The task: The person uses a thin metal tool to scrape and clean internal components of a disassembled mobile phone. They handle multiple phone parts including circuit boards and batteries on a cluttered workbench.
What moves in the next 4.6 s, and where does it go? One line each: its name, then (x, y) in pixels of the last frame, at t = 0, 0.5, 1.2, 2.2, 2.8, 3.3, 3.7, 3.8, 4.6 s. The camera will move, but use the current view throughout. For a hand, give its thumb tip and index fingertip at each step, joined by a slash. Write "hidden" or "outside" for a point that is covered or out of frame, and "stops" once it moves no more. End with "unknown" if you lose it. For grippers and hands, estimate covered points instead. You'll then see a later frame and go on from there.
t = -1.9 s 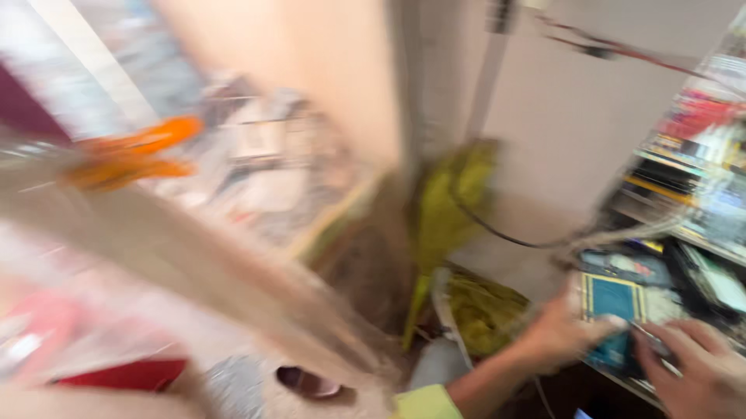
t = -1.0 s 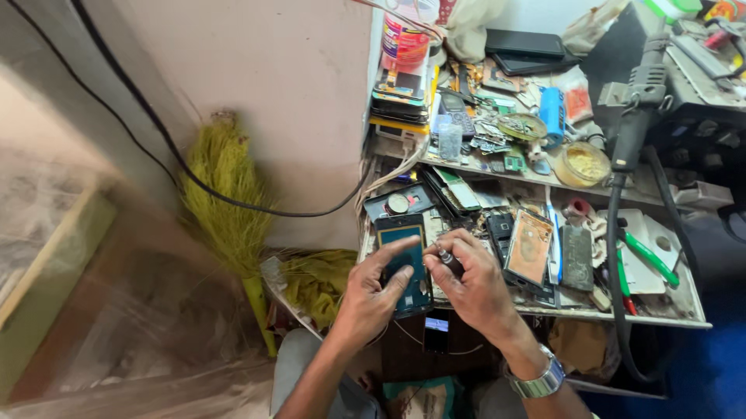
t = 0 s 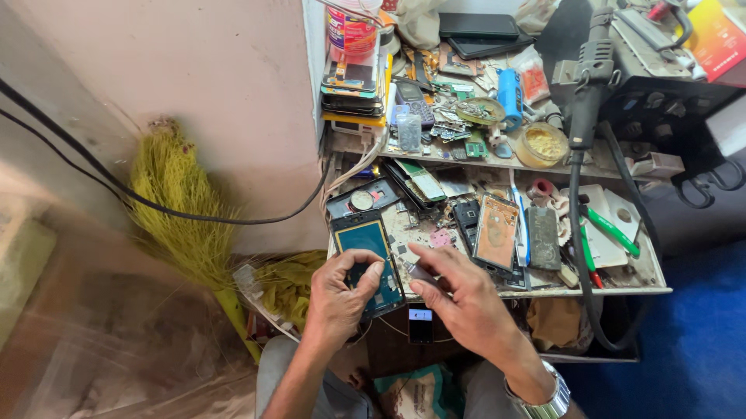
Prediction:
small silver tube with thin metal tip: (422, 276) (416, 295) (432, 318) (449, 279) (440, 278) (441, 279) (449, 276) (452, 270) (432, 261)
left hand: (380, 267)/(378, 264) (377, 268)/(376, 269) (370, 266)/(370, 270) (384, 265)/(384, 265) (383, 267)/(384, 265) (383, 268)/(384, 267) (388, 271)/(386, 262) (387, 271)/(385, 258) (386, 269)/(387, 250)
right hand: (416, 286)/(411, 254) (404, 304)/(411, 285) (419, 324)/(425, 313) (440, 287)/(440, 273) (430, 285)/(434, 269) (434, 278)/(430, 270) (438, 274)/(434, 264) (444, 270)/(443, 260) (425, 264)/(428, 251)

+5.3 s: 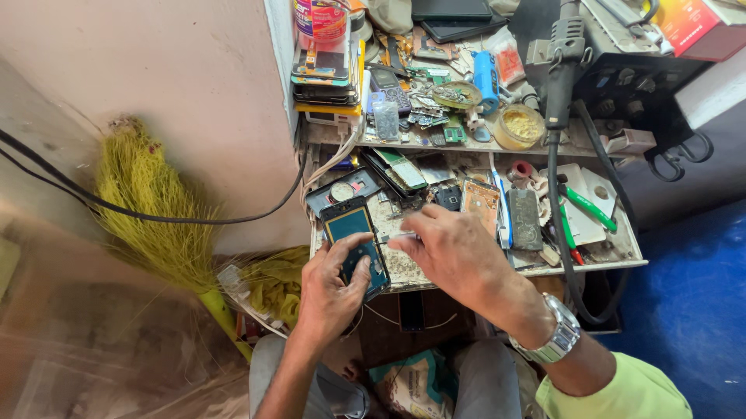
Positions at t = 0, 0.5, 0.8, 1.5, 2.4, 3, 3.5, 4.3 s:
right hand: (392, 242)/(407, 234) (395, 245)/(403, 237) (398, 257)/(401, 229) (391, 247)/(402, 236) (392, 251)/(399, 233) (392, 250)/(398, 232) (391, 247)/(398, 238) (387, 245)/(394, 235)

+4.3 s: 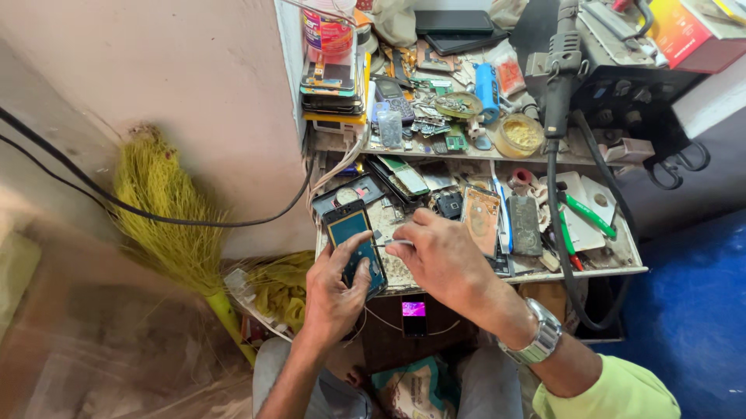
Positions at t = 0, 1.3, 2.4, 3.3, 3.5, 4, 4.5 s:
teal phone chassis: (354, 250) (354, 251) (356, 252) (340, 253) (338, 261) (316, 255) (355, 242)
small silver tube with thin metal tip: (403, 242) (402, 242) (402, 246) (468, 259) (482, 246) (622, 234) (602, 244)
black phone screen with copper back: (480, 219) (480, 219) (480, 219) (480, 219) (486, 206) (553, 189) (550, 192)
left hand: (365, 262)/(366, 232) (366, 263)/(367, 232) (366, 264)/(365, 232) (349, 262)/(305, 202) (347, 269)/(302, 211) (326, 265)/(266, 206) (364, 256)/(317, 190)
right hand: (389, 247)/(396, 238) (387, 250)/(397, 240) (390, 254)/(398, 240) (449, 261)/(478, 232) (475, 244)/(485, 226) (594, 214)/(593, 212) (585, 232)/(585, 222)

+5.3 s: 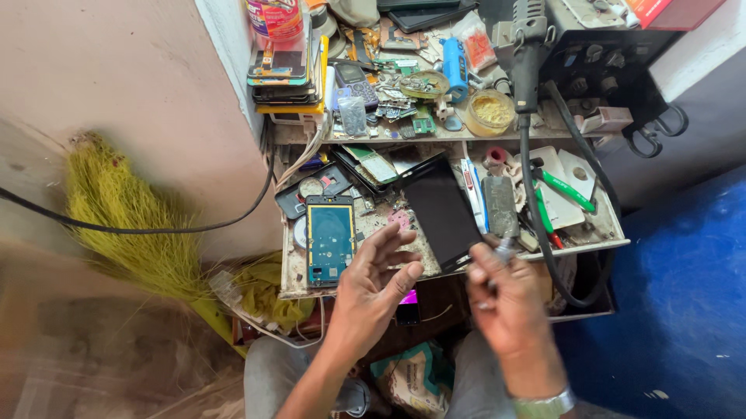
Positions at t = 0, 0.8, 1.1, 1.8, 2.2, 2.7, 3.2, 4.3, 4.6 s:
small silver tube with thin metal tip: (502, 253) (450, 244) (456, 245) (519, 214) (554, 209) (511, 218) (478, 234) (515, 203) (544, 201)
black phone screen with copper back: (443, 213) (309, 221) (250, 222) (259, 230) (264, 233) (280, 237) (288, 240) (297, 230) (319, 233)
keypad phone with open black back: (427, 209) (427, 209) (429, 214) (469, 196) (515, 182) (494, 185) stops
large Samsung battery: (461, 206) (461, 206) (461, 206) (461, 206) (461, 206) (461, 206) (461, 206) (483, 181) (501, 182)
left hand: (411, 265)/(397, 232) (312, 235)/(311, 229) (254, 232)/(253, 219) (260, 243)/(259, 230) (264, 246)/(263, 231) (278, 250)/(278, 235) (287, 253)/(287, 239) (296, 251)/(297, 230) (318, 255)/(319, 244)
right hand: (481, 253)/(480, 244) (434, 246)/(451, 233) (434, 250)/(459, 237) (502, 212)/(502, 214) (533, 203)/(537, 207) (496, 215)/(509, 203) (468, 239)/(470, 215) (495, 193)/(507, 199) (520, 188)/(527, 195)

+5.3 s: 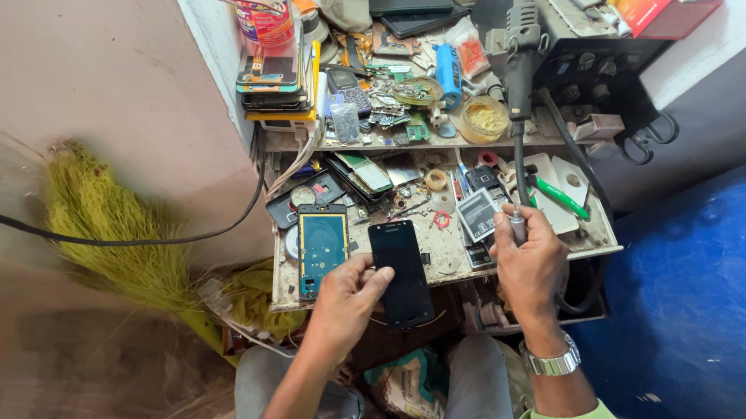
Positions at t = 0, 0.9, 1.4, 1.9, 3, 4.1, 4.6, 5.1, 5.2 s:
teal phone chassis: (323, 251) (323, 251) (323, 251) (328, 249) (253, 266) (294, 266) (313, 254) stops
small silver tube with thin metal tip: (518, 227) (477, 228) (463, 201) stops
black phone screen with copper back: (401, 272) (397, 258) (392, 251) stops
large Samsung battery: (478, 215) (434, 232) stops
stack of phone parts with green-white top: (362, 176) (362, 176) (362, 176) (366, 175) (378, 184) stops
left hand: (388, 270)/(378, 283) (385, 262)/(371, 241) (365, 264)/(349, 242) (359, 278)/(315, 236) (281, 302)/(194, 254) (312, 301)/(247, 253) (330, 287)/(279, 252) (331, 281)/(286, 254) (333, 281)/(286, 254)
right hand: (495, 217)/(502, 213) (466, 234)/(482, 212) (441, 218)/(447, 203) (367, 200)/(376, 165) (388, 211)/(393, 177) (396, 243)/(403, 230) (464, 406)/(462, 398) (423, 391)/(424, 381) (417, 386)/(419, 376)

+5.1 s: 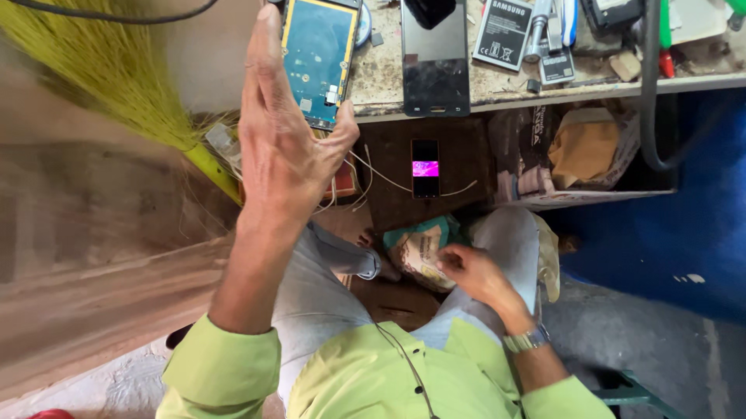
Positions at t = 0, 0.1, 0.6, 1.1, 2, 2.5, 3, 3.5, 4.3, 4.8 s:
left hand: (340, 105)/(264, 25) (342, 105)/(265, 27) (354, 110)/(264, 19) (281, 211)/(237, 181) (288, 254)/(285, 262) (283, 255)/(279, 258) (282, 257)/(277, 263) (355, 291)/(342, 284) (419, 325)/(417, 299) (365, 276)/(377, 249)
right hand: (439, 264)/(442, 255) (434, 259)/(437, 250) (463, 257)/(472, 247) (509, 256)/(545, 264) (555, 264)/(559, 287) (524, 242)/(533, 260) (724, 260)/(697, 298) (673, 249)/(658, 279) (657, 273)/(643, 294) (733, 333)/(712, 348)

